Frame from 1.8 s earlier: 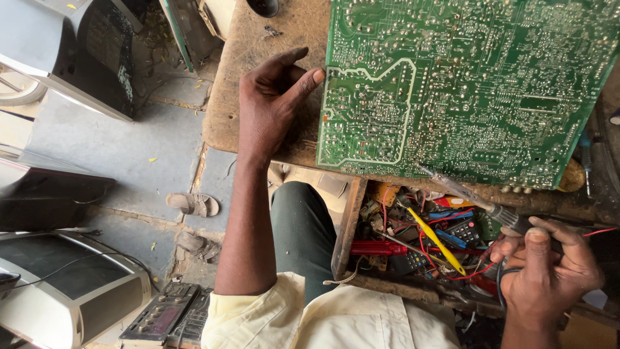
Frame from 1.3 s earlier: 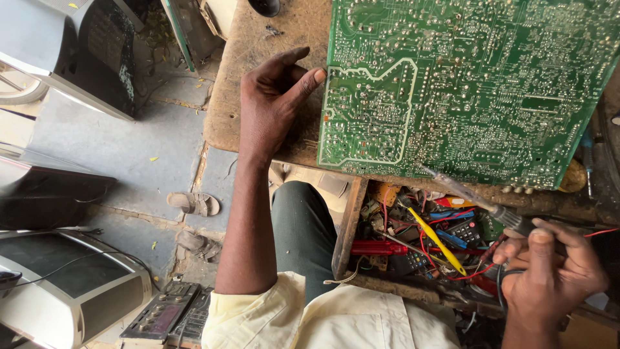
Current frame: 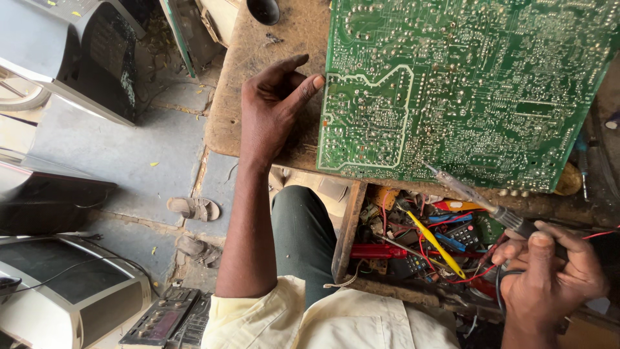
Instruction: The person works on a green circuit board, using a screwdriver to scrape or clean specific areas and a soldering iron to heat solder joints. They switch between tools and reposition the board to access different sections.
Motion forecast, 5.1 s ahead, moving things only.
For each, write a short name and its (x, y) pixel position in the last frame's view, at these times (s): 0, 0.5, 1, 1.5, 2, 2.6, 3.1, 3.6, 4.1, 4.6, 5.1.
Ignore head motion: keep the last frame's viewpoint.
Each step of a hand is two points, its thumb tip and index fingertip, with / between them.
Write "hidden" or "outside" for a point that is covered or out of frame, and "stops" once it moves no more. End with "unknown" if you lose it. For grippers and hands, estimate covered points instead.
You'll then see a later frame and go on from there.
soldering iron: (506, 217) (506, 214) (500, 220) (496, 219) outside outside hidden hidden hidden hidden hidden
left hand: (319, 81)/(307, 56) (319, 81)/(306, 55) (318, 81)/(306, 56) (318, 82)/(306, 56) (312, 81)/(302, 58) (302, 83)/(292, 61) (313, 76)/(300, 56) (313, 81)/(302, 60) (314, 83)/(302, 61) (305, 88)/(289, 61) (366, 254)/(328, 206)
right hand: (537, 236)/(531, 235) (536, 233)/(532, 234) (532, 238)/(526, 241) (530, 237)/(526, 238) outside outside unknown

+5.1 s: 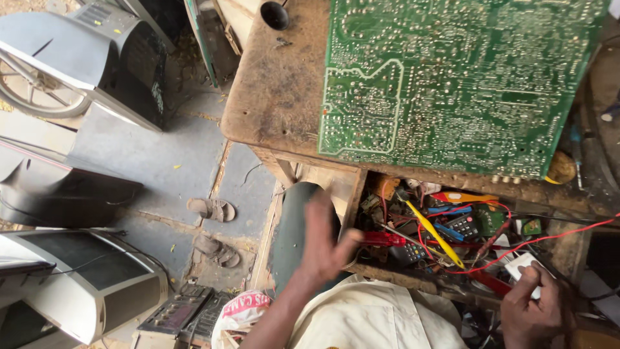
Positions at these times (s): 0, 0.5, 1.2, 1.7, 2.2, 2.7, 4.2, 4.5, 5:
blue precision screwdriver: (575, 141) (575, 141) (575, 141) (575, 141) (575, 141) (578, 142) (588, 230) (590, 248) (586, 279)
left hand: (359, 233)/(327, 189) (363, 215)/(345, 186) (360, 213)/(344, 185) (363, 215)/(351, 192) (363, 220)/(354, 205) (418, 237)/(399, 204) (522, 233)/(553, 188) (523, 233)/(560, 185) (500, 259)/(505, 246)
right hand: (536, 269)/(531, 265) (531, 265)/(524, 261) (522, 263)/(520, 261) (525, 268)/(528, 267) (539, 277)/(553, 274) (577, 147)/(594, 148) (585, 238)/(579, 228) (587, 255)/(588, 242) (545, 270)/(557, 268)

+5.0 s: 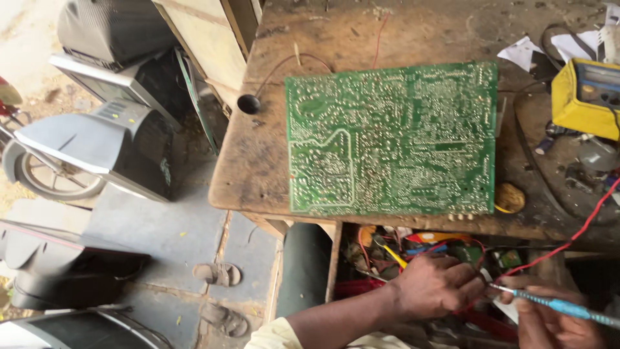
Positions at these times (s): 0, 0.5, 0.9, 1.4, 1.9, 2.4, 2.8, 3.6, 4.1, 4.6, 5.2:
green circuit board: (392, 142) (392, 142) (384, 143) (383, 140) (382, 141) (382, 140) (382, 141) (381, 140) (381, 142) (380, 142) (378, 134)
blue precision screwdriver: (562, 306) (538, 225) (468, 169) (482, 238) (448, 238) (444, 238) (444, 236) (439, 236) (448, 239) (444, 238) (442, 237)
left hand: (470, 294)/(471, 280) (287, 52)/(282, 67) (298, 44)/(305, 59) (295, 51)/(303, 58) (295, 52)/(302, 61) (292, 52)/(302, 59) (294, 50)/(304, 63) (293, 49)/(304, 63) (294, 51)/(303, 68) (295, 51)/(304, 66) (311, 69)/(308, 42)
right hand: (523, 301)/(533, 297) (493, 222)/(501, 217) (420, 150)/(435, 137) (441, 200)/(458, 196) (417, 201)/(435, 199) (414, 198)/(433, 199) (413, 197)/(433, 199) (411, 197)/(429, 198) (418, 199)/(438, 201) stops

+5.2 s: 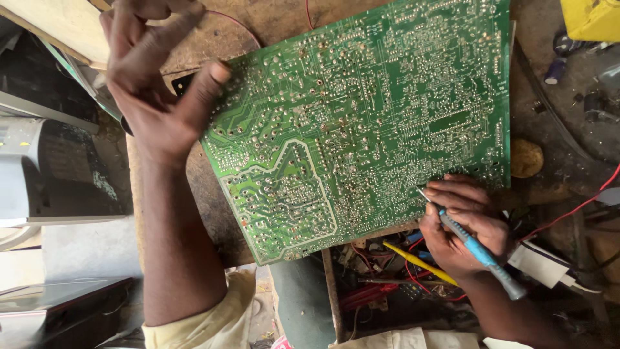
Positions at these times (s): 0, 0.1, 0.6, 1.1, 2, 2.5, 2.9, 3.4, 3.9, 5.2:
left hand: (228, 74)/(204, 18) (253, 89)/(230, 42) (287, 110)/(267, 72) (286, 111)/(264, 71) (283, 110)/(263, 66) stops

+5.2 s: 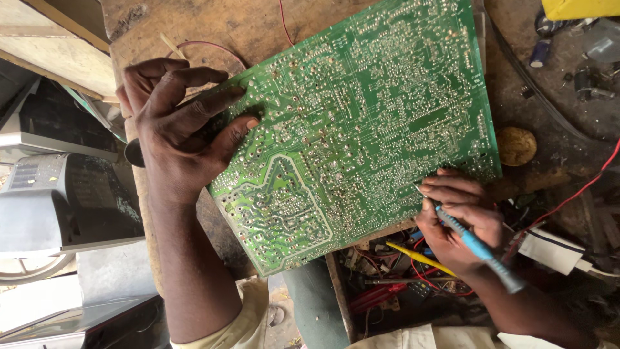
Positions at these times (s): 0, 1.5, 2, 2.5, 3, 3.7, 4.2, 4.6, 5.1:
right hand: (424, 198)/(455, 203) (427, 210)/(457, 213) (425, 211)/(448, 215) (420, 215)/(445, 217) (419, 217)/(445, 216) (417, 216)/(443, 216) (417, 215)/(443, 218) (417, 214)/(445, 215) (419, 215)/(448, 217)

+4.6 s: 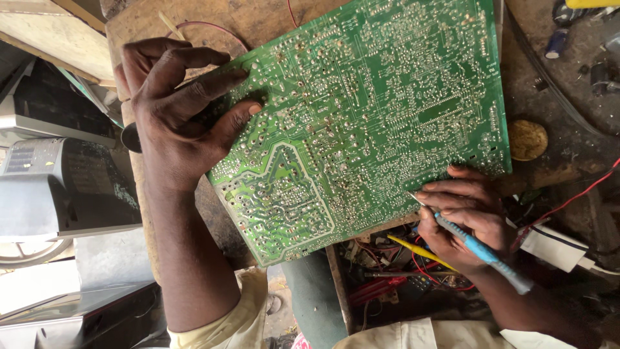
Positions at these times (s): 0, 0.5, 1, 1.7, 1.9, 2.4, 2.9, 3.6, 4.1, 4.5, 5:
blue precision screwdriver: (471, 243) (473, 244) (503, 241) (502, 238) (503, 238) (499, 237) (496, 238) (504, 233) (493, 230) (498, 229) (485, 299)
right hand: (422, 208)/(451, 209) (423, 209)/(454, 211) (454, 199)/(488, 205) (451, 194)/(486, 200) (452, 194)/(486, 200) (451, 194)/(484, 200) (448, 195)/(480, 202) (452, 190)/(486, 196) (445, 186)/(478, 191) (447, 188)/(480, 194) (461, 266)/(463, 247)

